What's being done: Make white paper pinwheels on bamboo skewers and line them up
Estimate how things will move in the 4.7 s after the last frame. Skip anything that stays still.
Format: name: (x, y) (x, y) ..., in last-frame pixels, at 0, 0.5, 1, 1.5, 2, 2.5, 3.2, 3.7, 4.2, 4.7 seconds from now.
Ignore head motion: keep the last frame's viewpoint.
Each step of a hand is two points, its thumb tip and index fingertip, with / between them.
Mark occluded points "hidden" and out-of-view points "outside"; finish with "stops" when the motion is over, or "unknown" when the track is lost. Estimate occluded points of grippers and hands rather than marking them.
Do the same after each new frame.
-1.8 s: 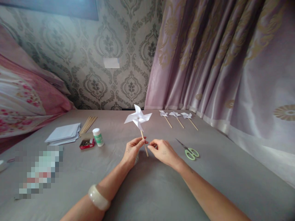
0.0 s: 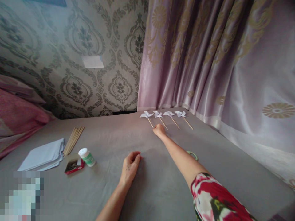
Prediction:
left hand: (140, 154)/(141, 153) (142, 154)/(142, 154) (142, 155)/(142, 154) (142, 155)/(142, 154) (142, 156)/(143, 155) (140, 157)/(143, 158) (26, 169)/(35, 164) (47, 159)/(47, 155) (58, 161)/(51, 157) (54, 161)/(50, 158)
right hand: (152, 128)/(155, 127) (155, 129)/(154, 128) (152, 128)/(152, 128) (151, 128)/(151, 129) (153, 134)/(153, 133) (156, 157)/(153, 155) (156, 162)/(155, 158) stops

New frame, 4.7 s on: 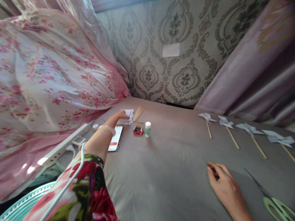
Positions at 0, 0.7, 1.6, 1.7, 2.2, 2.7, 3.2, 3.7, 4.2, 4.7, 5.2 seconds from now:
square white paper sheet: (128, 114) (115, 93) (200, 150) (205, 155) (218, 169) (201, 159) (201, 157) (196, 155) (190, 139) (201, 136) (199, 134)
scissors with light green handles: (270, 199) (270, 199) (270, 199) (270, 199) (270, 199) (270, 199) (270, 199) (268, 195) (272, 191) (215, 163) (205, 168)
left hand: (129, 119)/(127, 116) (113, 97)/(111, 94) (183, 141)/(186, 144) (187, 144)/(188, 147) (210, 172)/(202, 166) (195, 158)/(187, 156) (193, 156)/(186, 155) (192, 156)/(185, 154) (189, 146)/(182, 147) (200, 144)/(190, 145) (194, 142)/(189, 145)
right hand: (208, 169)/(207, 164) (209, 167)/(205, 162) (214, 164)/(205, 165) (209, 165)/(202, 167) (215, 172)/(211, 178) outside outside (271, 206)/(276, 213) (263, 196)/(277, 210) (208, 164)/(208, 170) (201, 170)/(202, 177)

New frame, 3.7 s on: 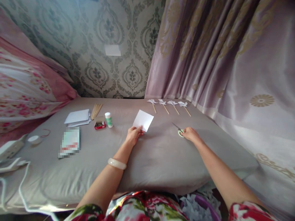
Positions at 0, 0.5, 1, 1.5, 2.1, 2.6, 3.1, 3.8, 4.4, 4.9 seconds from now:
square white paper sheet: (143, 121) (137, 114) (142, 110) (141, 111) (145, 111) stops
scissors with light green handles: (180, 130) (179, 127) (155, 123) (152, 129) stops
left hand: (144, 125)/(140, 127) (141, 120)/(137, 123) (145, 116)/(142, 120) (143, 116)/(141, 120) (146, 117)/(145, 119) stops
right hand: (181, 134)/(183, 136) (177, 130)/(181, 133) (151, 124)/(153, 129) (149, 129)/(152, 135) stops

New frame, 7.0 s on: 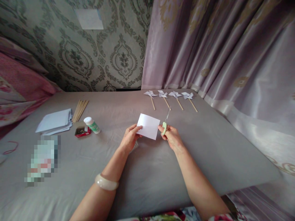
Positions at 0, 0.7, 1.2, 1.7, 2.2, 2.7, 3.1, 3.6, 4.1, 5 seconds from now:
square white paper sheet: (148, 126) (151, 122) (149, 120) (134, 113) (132, 111) (134, 112) stops
scissors with light green handles: (166, 123) (168, 123) (167, 123) (154, 132) (149, 136) (146, 139) stops
left hand: (143, 127)/(143, 127) (149, 128)/(147, 129) (150, 130)/(147, 132) (137, 124)/(136, 126) (136, 122)/(134, 126) (138, 122)/(136, 126) stops
right hand: (157, 127)/(160, 128) (158, 125)/(162, 126) (157, 125)/(160, 126) (150, 136)/(153, 135) (144, 142)/(149, 146) (141, 144)/(148, 150) stops

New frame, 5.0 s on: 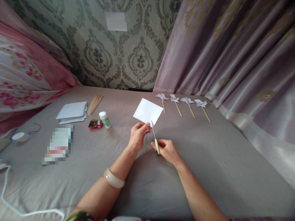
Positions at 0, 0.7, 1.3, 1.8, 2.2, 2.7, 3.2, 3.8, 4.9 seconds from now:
square white paper sheet: (148, 112) (152, 114) (151, 114) (152, 114) (153, 115) (152, 115) (152, 115) (153, 115) (161, 126)
scissors with light green handles: (155, 139) (157, 138) (157, 138) (157, 138) (157, 138) (157, 137) (157, 137) (157, 138) (182, 128)
right hand: (150, 144)/(156, 150) (152, 142)/(157, 149) (152, 141)/(157, 149) (151, 142)/(158, 149) (151, 142)/(157, 149) (151, 142)/(158, 149) (152, 141)/(158, 150) (151, 142)/(157, 149) (173, 128)/(173, 134)

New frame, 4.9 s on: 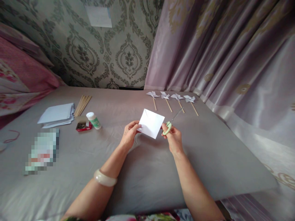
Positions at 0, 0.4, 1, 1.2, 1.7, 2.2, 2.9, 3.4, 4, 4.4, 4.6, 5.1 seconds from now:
square white paper sheet: (151, 123) (151, 125) (155, 121) (156, 121) (136, 110) (135, 112) (137, 111) (137, 112) (137, 109) (136, 109) (140, 111) (143, 112)
scissors with light green handles: (171, 123) (166, 126) (171, 125) (172, 125) (154, 134) (147, 140) (147, 139) (147, 138) (147, 138) (147, 138) (148, 137) (149, 137)
left hand: (142, 125)/(143, 124) (142, 124)/(142, 122) (153, 130)/(151, 132) (154, 132)/(152, 134) (139, 121)/(137, 125) (139, 121)/(138, 124) (141, 121)/(139, 125) (140, 121)/(139, 125) (140, 121)/(139, 124) (141, 121)/(139, 125) (143, 123)/(141, 126) (145, 124)/(143, 128)
right hand: (162, 124)/(163, 130) (157, 128)/(160, 131) (162, 126)/(163, 128) (162, 125)/(163, 128) (148, 135)/(149, 143) (141, 144)/(147, 149) (141, 144)/(149, 149) (141, 143)/(148, 149) (141, 142)/(148, 148) (141, 143)/(148, 148) (141, 142)/(149, 147) (142, 141)/(150, 145)

